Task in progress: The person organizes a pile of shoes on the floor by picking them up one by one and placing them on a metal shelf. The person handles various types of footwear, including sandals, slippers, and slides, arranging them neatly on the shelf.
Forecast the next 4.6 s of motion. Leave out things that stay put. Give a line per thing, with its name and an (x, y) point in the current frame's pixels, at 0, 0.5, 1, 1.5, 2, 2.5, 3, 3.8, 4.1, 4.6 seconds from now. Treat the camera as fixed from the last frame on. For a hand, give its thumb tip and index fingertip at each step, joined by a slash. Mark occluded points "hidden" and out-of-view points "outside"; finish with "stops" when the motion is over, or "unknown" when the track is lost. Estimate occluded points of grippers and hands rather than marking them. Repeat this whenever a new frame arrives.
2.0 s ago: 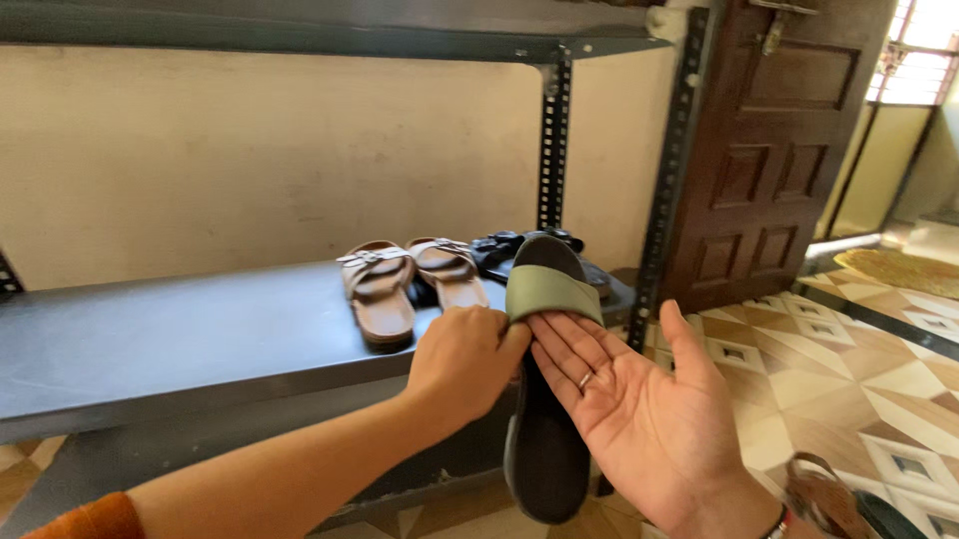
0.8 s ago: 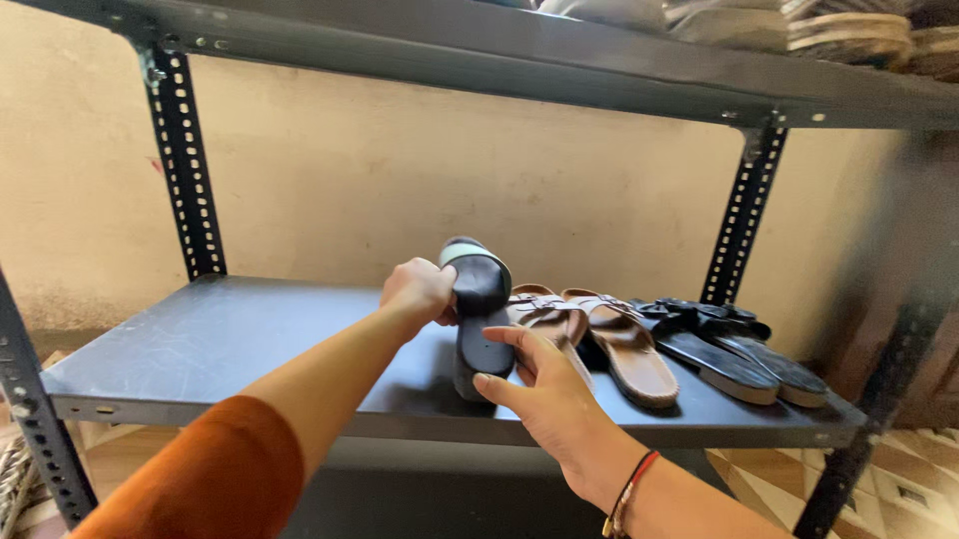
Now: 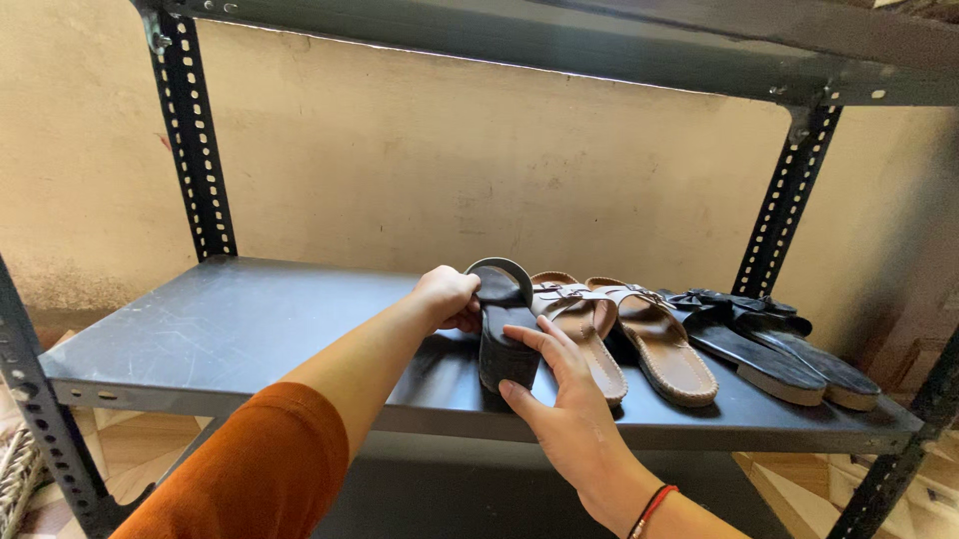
left hand: (476, 285)/(475, 305) (490, 287)/(473, 318) (496, 273)/(463, 261) (585, 283)/(577, 279) (714, 377)/(695, 366) outside/(865, 527) outside outside outside unknown
right hand: (501, 388)/(506, 328) (512, 412)/(510, 335) (563, 429)/(558, 346) (641, 465)/(632, 373) (771, 535)/(752, 433) outside outside outside unknown

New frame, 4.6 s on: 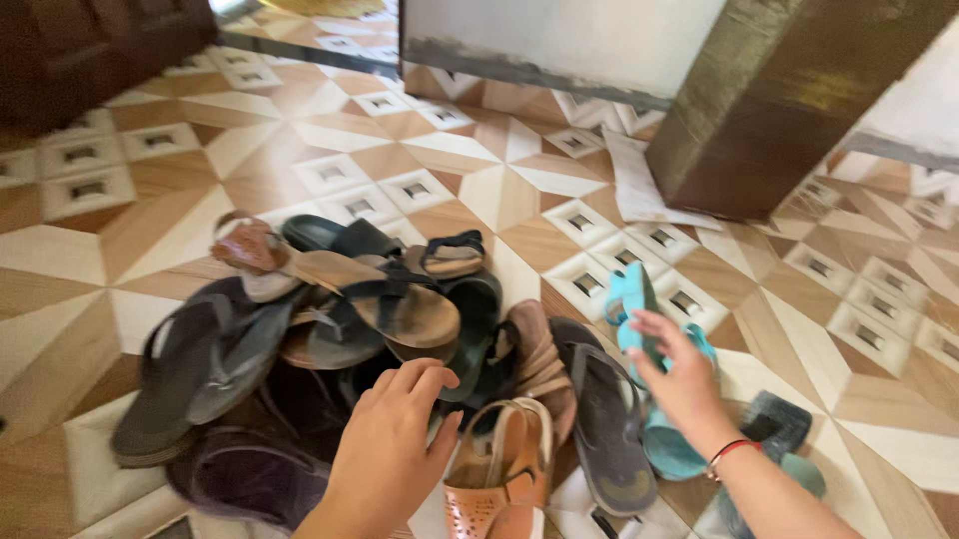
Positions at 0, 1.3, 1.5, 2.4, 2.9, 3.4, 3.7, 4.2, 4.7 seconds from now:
black platform slide with green strap: (773, 446) (772, 466) (767, 462) (727, 410) (676, 358) (581, 327) (470, 339) hidden hidden
left hand: (455, 422)/(452, 379) (502, 461)/(504, 424) (497, 470)/(498, 433) (494, 471)/(497, 439) (509, 469)/(513, 433) (488, 434)/(484, 345) (445, 427)/(425, 305) (256, 426)/(153, 301) outside
right hand: (630, 352)/(636, 312) (812, 443)/(805, 459) (793, 424)/(788, 443) (748, 370)/(739, 381) (717, 322)/(704, 331) (631, 281)/(603, 293) (545, 274)/(512, 282) (352, 251)/(297, 277) outside

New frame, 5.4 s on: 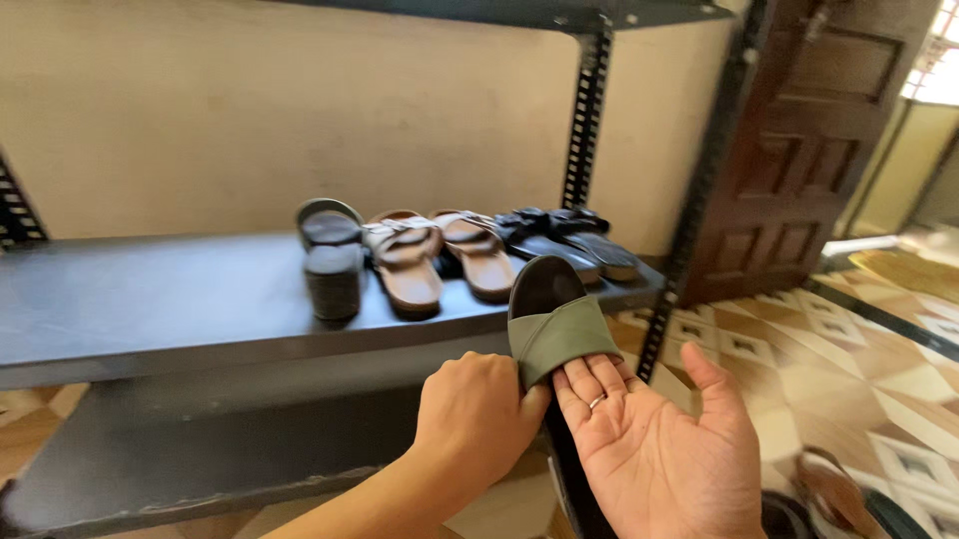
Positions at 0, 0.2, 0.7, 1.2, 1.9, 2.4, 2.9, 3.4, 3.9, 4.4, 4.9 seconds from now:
black platform slide with green strap: (331, 260) (331, 260) (331, 260) (331, 260) (354, 256) (344, 253) (336, 249) stops
black platform slide with green strap: (566, 382) (509, 356) (350, 269) (228, 246) (287, 268) (296, 265) (292, 262) (272, 262) stops
left hand: (537, 390)/(502, 409) (479, 343)/(452, 370) (337, 213)/(328, 249) (193, 190)/(199, 235) (255, 231)/(257, 254) (261, 231)/(269, 247) (270, 234)/(253, 264) (279, 224)/(216, 206) (364, 219)/(325, 179) (488, 292)/(475, 248) (637, 410)/(629, 374)
right hand: (694, 345)/(577, 331) (651, 305)/(522, 302) (464, 196)/(369, 217) (334, 229)/(318, 224) (336, 292)/(343, 255) (322, 292)/(339, 254) (328, 295)/(339, 255) (353, 307)/(362, 254) (437, 348)/(434, 290) (574, 415)/(573, 355) (753, 467)/(750, 414)

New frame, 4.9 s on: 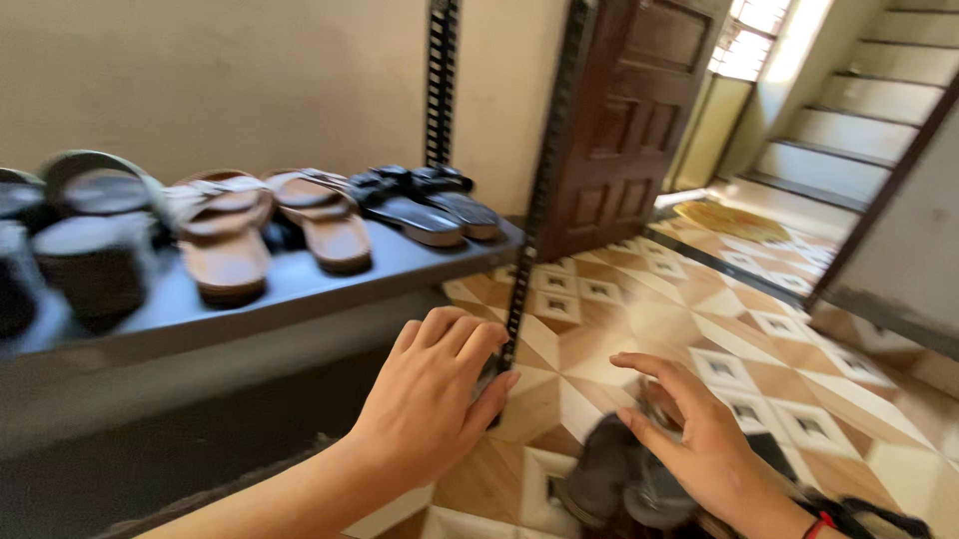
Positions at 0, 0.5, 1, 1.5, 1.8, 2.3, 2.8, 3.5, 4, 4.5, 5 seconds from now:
dark purple flip-flop: hidden outside outside outside outside outside outside outside outside outside (505, 484)
left hand: (511, 381)/(499, 342) (593, 454)/(593, 415) (678, 511)/(671, 477) outside/(689, 538) outside outside outside outside outside outside (474, 432)/(465, 424)
right hand: (621, 412)/(616, 361) (767, 446)/(756, 404) (877, 518)/(870, 489) outside/(879, 511) outside outside outside outside outside outside outside/(598, 531)

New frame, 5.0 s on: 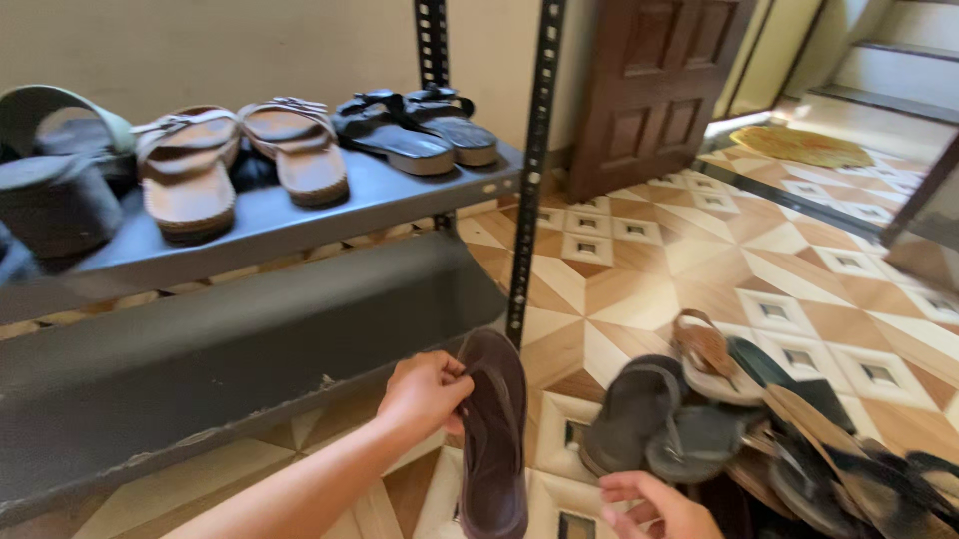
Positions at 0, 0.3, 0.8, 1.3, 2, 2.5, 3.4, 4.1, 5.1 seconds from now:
dark purple flip-flop: (491, 437) (470, 373) (461, 293) (457, 297) (461, 286) (468, 279) (472, 274) (461, 277) (461, 277)
left hand: (466, 384)/(460, 376) (438, 328)/(434, 323) (428, 267)/(423, 269) (435, 272)/(423, 270) (475, 304)/(431, 273) (470, 300)/(438, 271) (465, 299)/(438, 271) (476, 316)/(460, 288) (629, 471)/(627, 461)
right hand: (608, 513)/(610, 488) (611, 478)/(605, 449) (529, 405)/(533, 353) (478, 386)/(474, 333) (473, 383)/(470, 331) (472, 366)/(477, 322) (471, 365)/(476, 321) (538, 408)/(527, 351) (717, 478)/(724, 474)

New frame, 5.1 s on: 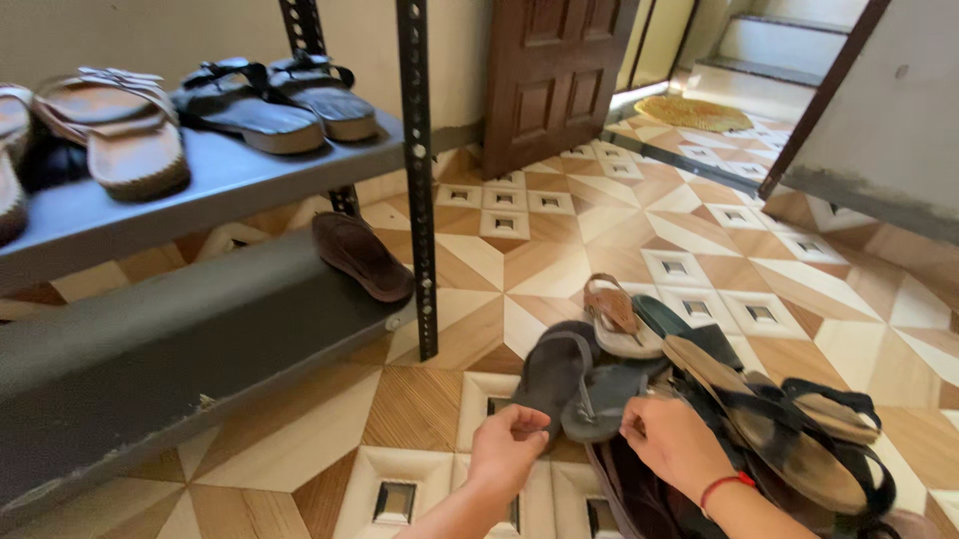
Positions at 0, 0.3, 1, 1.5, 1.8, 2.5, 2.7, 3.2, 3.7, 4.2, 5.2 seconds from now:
dark purple flip-flop: (629, 487) (629, 487) (640, 490) (633, 492) (610, 514) outside outside (427, 499) (336, 391) (288, 292) (292, 269)
left hand: (543, 437)/(542, 427) (588, 486)/(582, 467) (638, 497)/(605, 443) (628, 483)/(605, 460) (607, 494)/(580, 477) outside/(511, 525) outside/(478, 527) (413, 483)/(408, 471) (326, 382)/(326, 383) (291, 295)/(285, 311) (304, 277)/(293, 289)
right hand: (624, 431)/(631, 426) (632, 456)/(631, 440) (645, 493)/(639, 446) (642, 496)/(636, 451) (638, 498)/(634, 463) (587, 518)/(598, 504) (569, 524)/(576, 504) (521, 463)/(528, 435) (468, 398)/(482, 370) (365, 354)/(383, 316) (346, 337)/(343, 306)

